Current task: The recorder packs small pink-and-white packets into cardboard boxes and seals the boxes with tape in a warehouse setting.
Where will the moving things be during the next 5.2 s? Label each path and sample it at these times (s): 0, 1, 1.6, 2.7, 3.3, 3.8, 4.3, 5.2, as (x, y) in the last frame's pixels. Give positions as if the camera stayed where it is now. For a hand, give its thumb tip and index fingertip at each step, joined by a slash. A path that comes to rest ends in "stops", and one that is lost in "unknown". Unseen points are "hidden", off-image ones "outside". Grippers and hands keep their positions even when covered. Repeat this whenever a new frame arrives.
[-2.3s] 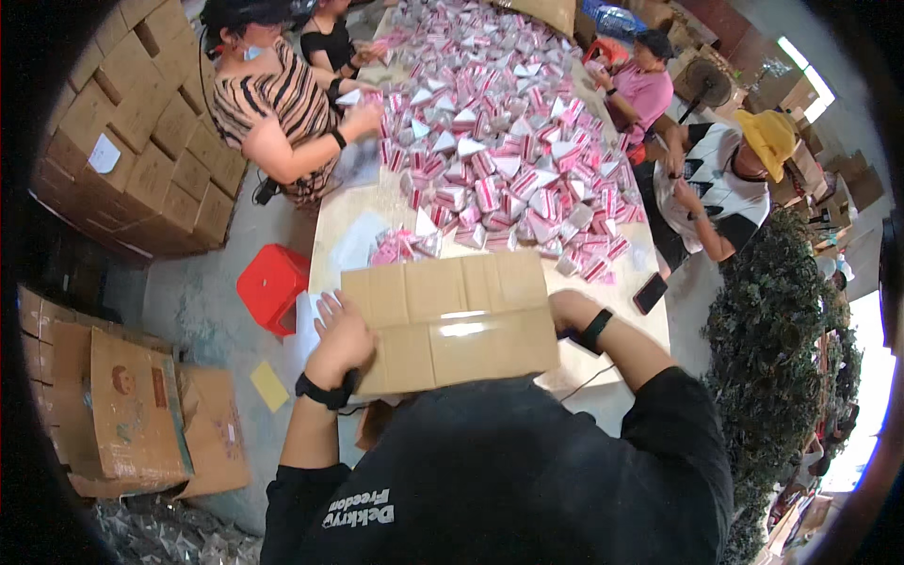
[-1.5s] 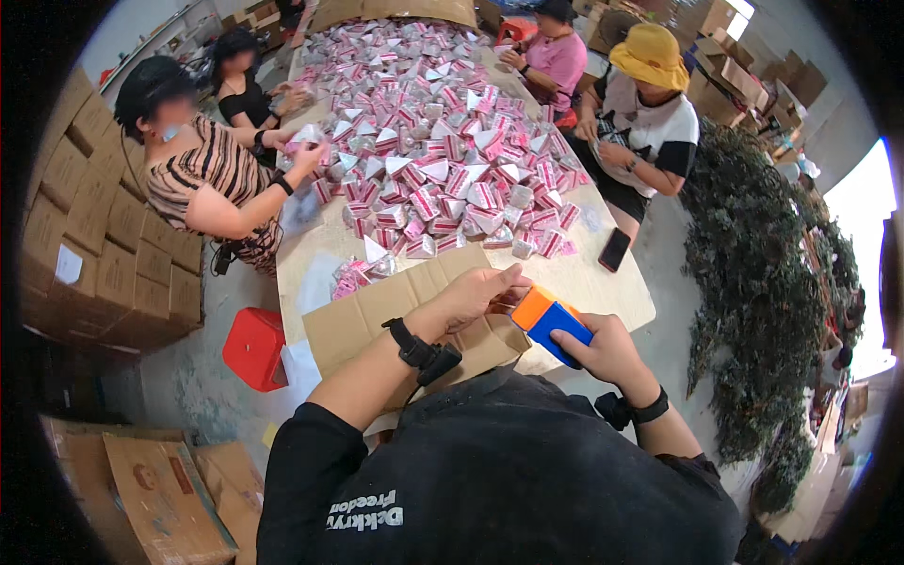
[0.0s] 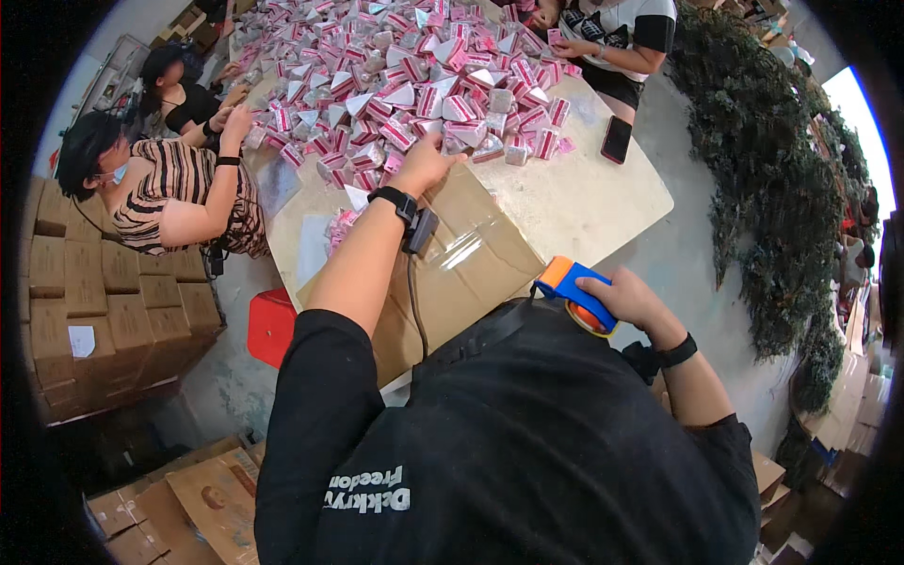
taped cardboard box: (431, 268) (425, 281) (402, 260) (415, 276) (439, 283) stops
blue and orange tape dispenser: (576, 294) (629, 277) (624, 282) (655, 368) (583, 451) (488, 469) (475, 455) (441, 433)
left hand: (468, 159)/(458, 163) (491, 181)/(469, 150) (546, 268)/(538, 256) (377, 364)/(345, 364) (474, 408)/(462, 400) (417, 402)/(424, 398) (313, 285)/(317, 286) (365, 315)/(329, 295)
right hand: (580, 282)/(599, 301) (635, 274)/(634, 295) (634, 296)/(630, 286) (649, 370)/(643, 369) (564, 449)/(558, 427) (487, 458)/(486, 434) (481, 453)/(501, 453) (436, 398)/(473, 401)

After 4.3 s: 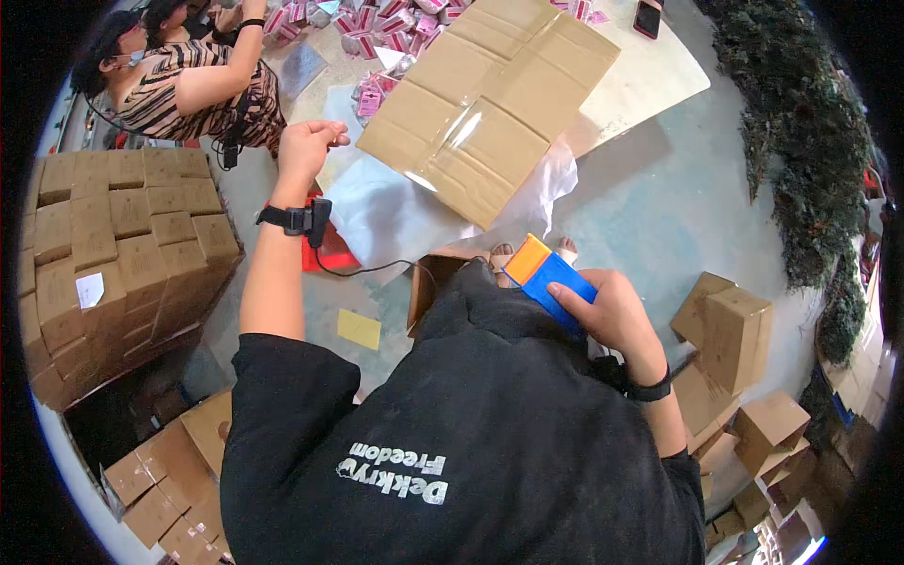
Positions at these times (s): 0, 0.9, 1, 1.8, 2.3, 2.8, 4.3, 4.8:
taped cardboard box: (487, 106) (489, 106) (484, 99) (477, 140) (482, 155) (467, 102) (742, 334) (742, 334)
blue and orange tape dispenser: (549, 281) (507, 255) (512, 252) (641, 105) (647, 61) stops
left hand: (340, 122)/(345, 128) (402, 135)/(359, 124) (467, 185)/(400, 150) (413, 244)/(408, 215) (417, 232)/(430, 235) (507, 243)/(465, 255) (710, 326)/(710, 323) (758, 514)/(739, 521)
right hand: (552, 289)/(572, 299) (488, 234)/(530, 244) (486, 236)/(526, 243) (639, 116)/(649, 116) (600, 62)/(610, 55) outside/(494, 11) (625, 422)/(616, 417) (555, 405)/(545, 400)

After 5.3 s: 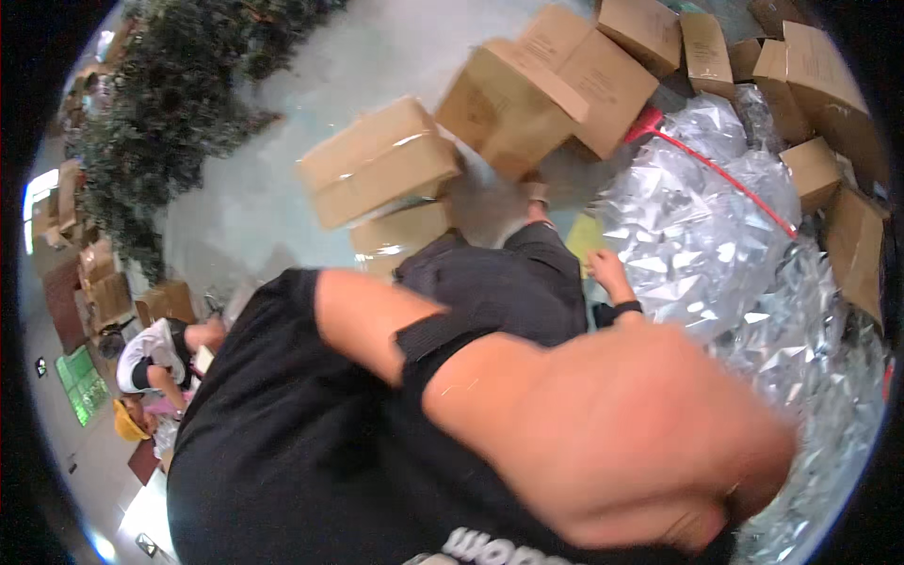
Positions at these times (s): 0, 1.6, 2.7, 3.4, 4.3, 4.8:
open empty cardboard box: (511, 107) (582, 127) (361, 439) (313, 430) (339, 423) (336, 403)
left hand: (676, 545)/(736, 484) (465, 291)/(475, 292) (459, 480)/(458, 458) (385, 508)/(396, 494) (408, 472)/(415, 452) (407, 445)/(412, 425)
right hand: (592, 256)/(590, 260) (455, 194)/(465, 194) (346, 491)/(339, 486) (294, 457)/(292, 441) (331, 485)/(327, 471) (339, 490)/(333, 478)

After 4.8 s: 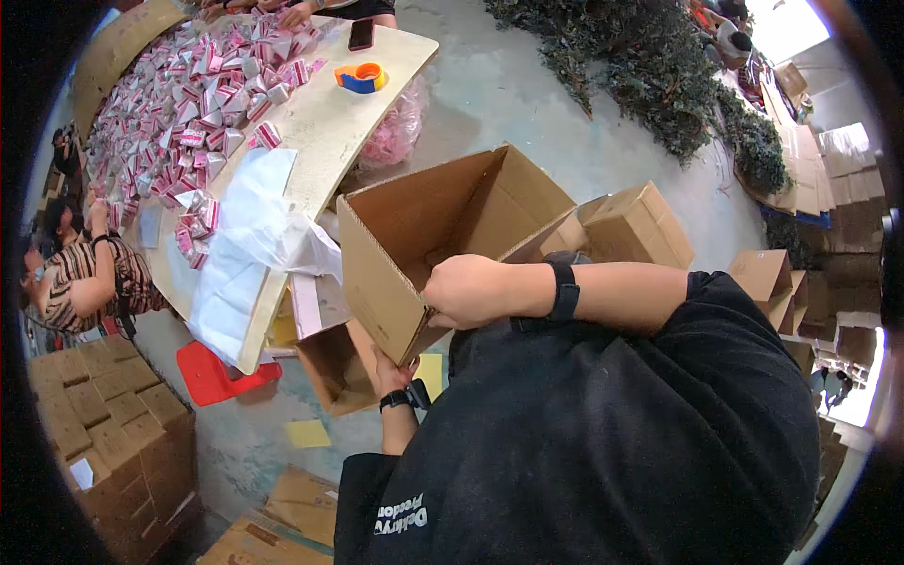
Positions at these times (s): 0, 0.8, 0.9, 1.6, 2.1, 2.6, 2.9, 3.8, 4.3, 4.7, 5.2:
taped cardboard box: (638, 230) (638, 230) (638, 230) (638, 230) (638, 230) (638, 230) (638, 230) (668, 274) (620, 192) (575, 157) (477, 170)
open empty cardboard box: (445, 247) (450, 237) (445, 227) (493, 190) (398, 254) (362, 285) stops
taped cardboard box: (565, 236) (565, 236) (565, 236) (565, 236) (565, 236) (476, 169) (496, 164) (562, 149) stops
left hand: (369, 344)/(393, 337) (383, 326)/(402, 323) (383, 314)/(404, 313) (464, 196)/(443, 186) (378, 282)/(373, 277) (395, 199)/(382, 201) (476, 120)/(463, 122) (543, 185)/(535, 197) (577, 172)/(577, 183) (473, 157)/(469, 158) (381, 204)/(381, 223)
right hand: (438, 325)/(450, 306) (471, 277)/(472, 271) (472, 271)/(474, 265) (494, 183)/(489, 182) (544, 179)/(544, 192) (514, 162)/(531, 169) (541, 193)/(523, 208) (622, 346)/(618, 344) (641, 297)/(630, 293) (569, 277)/(559, 280) (487, 201)/(496, 197)

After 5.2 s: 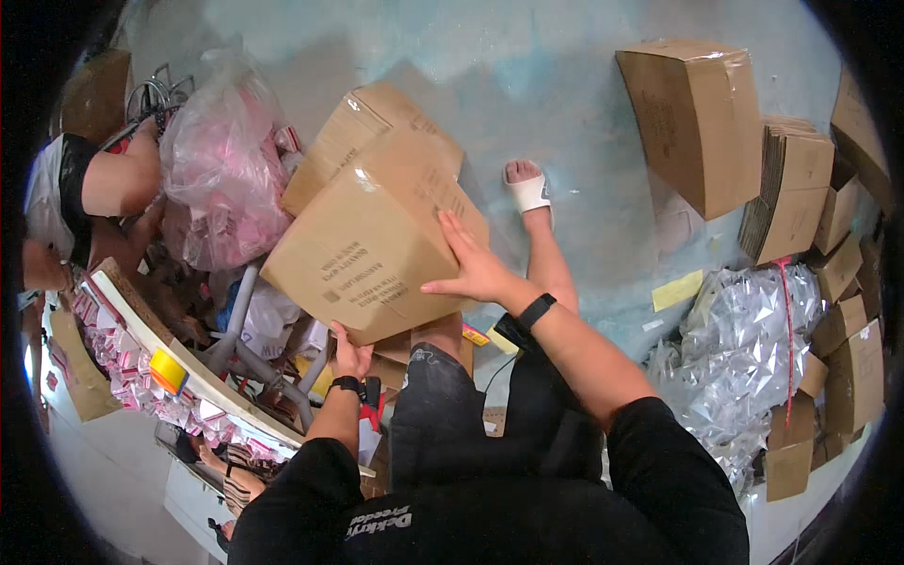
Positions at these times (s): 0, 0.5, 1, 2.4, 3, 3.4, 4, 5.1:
taped cardboard box: (374, 240) (351, 216) (338, 211) (380, 173) stops
taped cardboard box: (692, 124) (692, 124) (705, 136) (286, 162) (365, 303) (308, 286) (308, 261) (307, 188)
left hand: (331, 321)/(353, 313) (335, 320)/(344, 309) (259, 251)/(250, 249) (192, 491)/(186, 468) (338, 362)/(357, 350) (372, 364)/(391, 349) (388, 431)/(398, 425) (384, 403)/(398, 402)
right hand: (429, 284)/(446, 216) (403, 242)/(396, 178) (718, 178)/(721, 219) (553, 349)/(591, 293) (359, 278)/(386, 206) (297, 323)/(262, 246) (379, 288)/(292, 235) (437, 249)/(430, 176)

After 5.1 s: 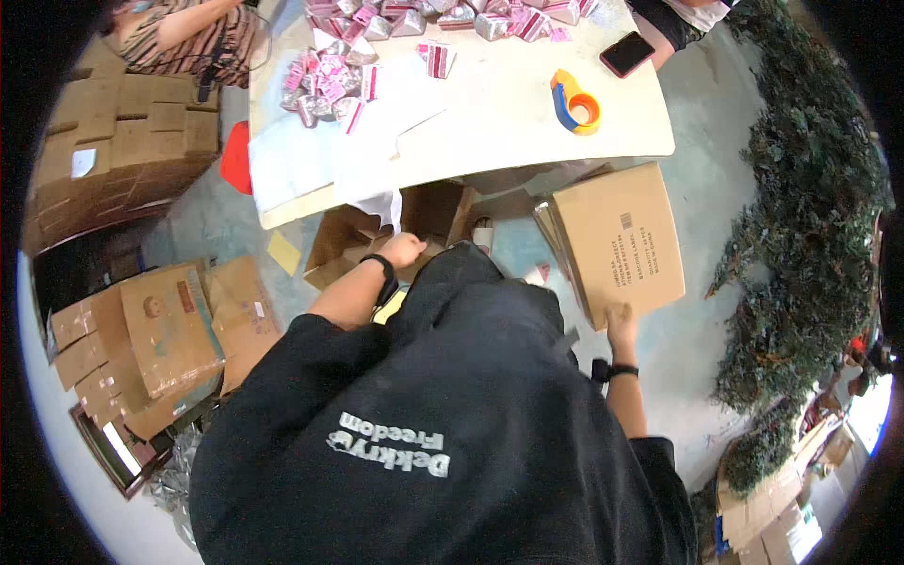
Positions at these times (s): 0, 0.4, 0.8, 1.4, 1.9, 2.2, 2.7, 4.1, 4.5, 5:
open empty cardboard box: (424, 219) (420, 254) (433, 253) (439, 248) (489, 242) (662, 286) (684, 263) (682, 289) (675, 257) (711, 279)
bunch of pink-and-white packets: (325, 88) (325, 88) (325, 88) (325, 88) (325, 88) (325, 88) (325, 88) (319, 92) (321, 91) (341, 7)
left hand: (417, 248)/(409, 257) (457, 238)/(447, 233) (454, 271)/(453, 273) (445, 311)/(442, 309) (502, 368)/(485, 365) (603, 395)/(621, 392) (609, 379)/(623, 375) (329, 85)/(312, 83) (324, 79)/(319, 78) outside
right hand: (598, 303)/(618, 295) (588, 381)/(581, 383) (589, 366)/(585, 367) (553, 257)/(562, 238) (652, 286)/(648, 270) (727, 397)/(724, 374) (680, 383)/(676, 380) (732, 381)/(758, 361) (677, 378)/(702, 350) (651, 219)/(690, 157)

